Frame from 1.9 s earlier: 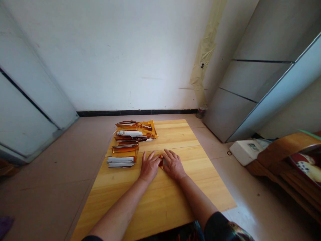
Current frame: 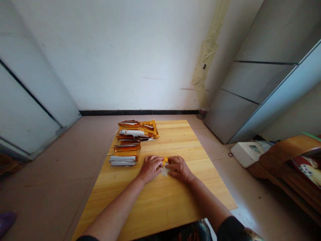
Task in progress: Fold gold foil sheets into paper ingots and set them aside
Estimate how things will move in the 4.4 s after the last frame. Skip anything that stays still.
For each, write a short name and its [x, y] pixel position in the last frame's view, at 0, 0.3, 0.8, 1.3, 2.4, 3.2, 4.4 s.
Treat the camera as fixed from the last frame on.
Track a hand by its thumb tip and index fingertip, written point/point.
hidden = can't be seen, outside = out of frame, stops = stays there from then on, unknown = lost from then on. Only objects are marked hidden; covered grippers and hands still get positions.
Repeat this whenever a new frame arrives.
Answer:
right hand: [168, 174]/[165, 167] [166, 172]/[165, 166] [165, 172]/[164, 168] [168, 170]/[161, 166] [167, 166]/[165, 168] [166, 164]/[166, 167] [167, 170]/[164, 166]

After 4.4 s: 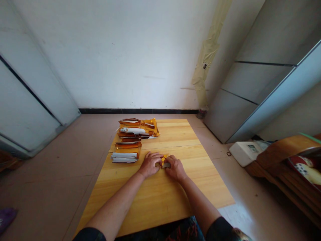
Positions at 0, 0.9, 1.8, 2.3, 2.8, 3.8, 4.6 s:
right hand: [167, 167]/[164, 164] [163, 166]/[161, 166] [162, 165]/[160, 164] [164, 168]/[162, 170] [166, 164]/[165, 166] stops

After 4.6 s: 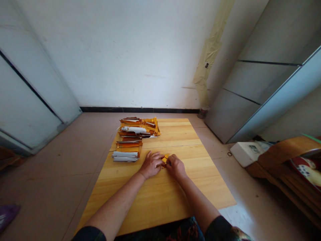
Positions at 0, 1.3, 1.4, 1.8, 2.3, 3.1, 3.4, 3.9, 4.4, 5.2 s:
left hand: [161, 166]/[165, 166] [164, 167]/[165, 166] [163, 167]/[165, 166] [164, 167]/[167, 165] [165, 170]/[169, 165] [163, 166]/[166, 163] [163, 165]/[166, 162] [164, 163]/[165, 162] [163, 161]/[161, 164] [163, 157]/[165, 156]
right hand: [168, 162]/[167, 163] [169, 168]/[169, 171] [172, 168]/[171, 170] [170, 168]/[168, 167] [170, 168]/[168, 168] [171, 164]/[170, 165] [170, 164]/[169, 164] [169, 166]/[170, 165] [170, 164]/[169, 164] [173, 160]/[174, 161]

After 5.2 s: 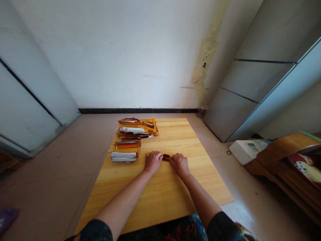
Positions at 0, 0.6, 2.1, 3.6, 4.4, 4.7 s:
left hand: [162, 157]/[164, 156] [161, 159]/[163, 156] [160, 161]/[164, 163] [160, 162]/[164, 163] [160, 163]/[164, 163] [160, 161]/[162, 160]

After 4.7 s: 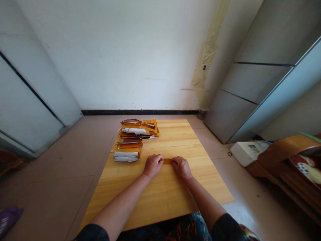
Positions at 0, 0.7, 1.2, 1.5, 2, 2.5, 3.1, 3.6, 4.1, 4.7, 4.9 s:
right hand: [173, 161]/[171, 162] [173, 160]/[171, 161] [173, 160]/[173, 162] [176, 161]/[175, 162] [172, 162]/[169, 162] [168, 163]/[169, 162] [177, 163]/[173, 161] [169, 162]/[167, 161] [174, 162]/[172, 162] [167, 162]/[164, 162] [165, 164]/[164, 162]

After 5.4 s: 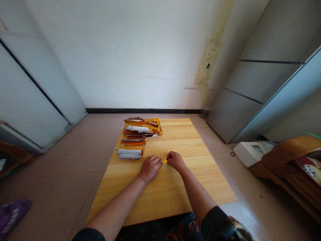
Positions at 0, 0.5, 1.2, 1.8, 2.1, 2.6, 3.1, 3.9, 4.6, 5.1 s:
gold foil sheet: [166, 160] [169, 159] [170, 160] [167, 157] [166, 153] [165, 153] [164, 155] stops
left hand: [160, 164]/[163, 165] [160, 166]/[162, 166] [163, 164]/[162, 165] [162, 160]/[164, 154] [166, 153]/[164, 147] [166, 154]/[164, 153] [165, 155]/[163, 153] [165, 155]/[164, 149] [165, 157]/[164, 148] [166, 158]/[165, 149]
right hand: [169, 161]/[167, 160] [179, 161]/[175, 160] [179, 162]/[174, 158] [173, 158]/[173, 157] [169, 155]/[169, 155] [169, 156]/[168, 157] [168, 159]/[165, 160] [168, 159]/[165, 160] [170, 158]/[168, 162] [172, 155]/[170, 160]

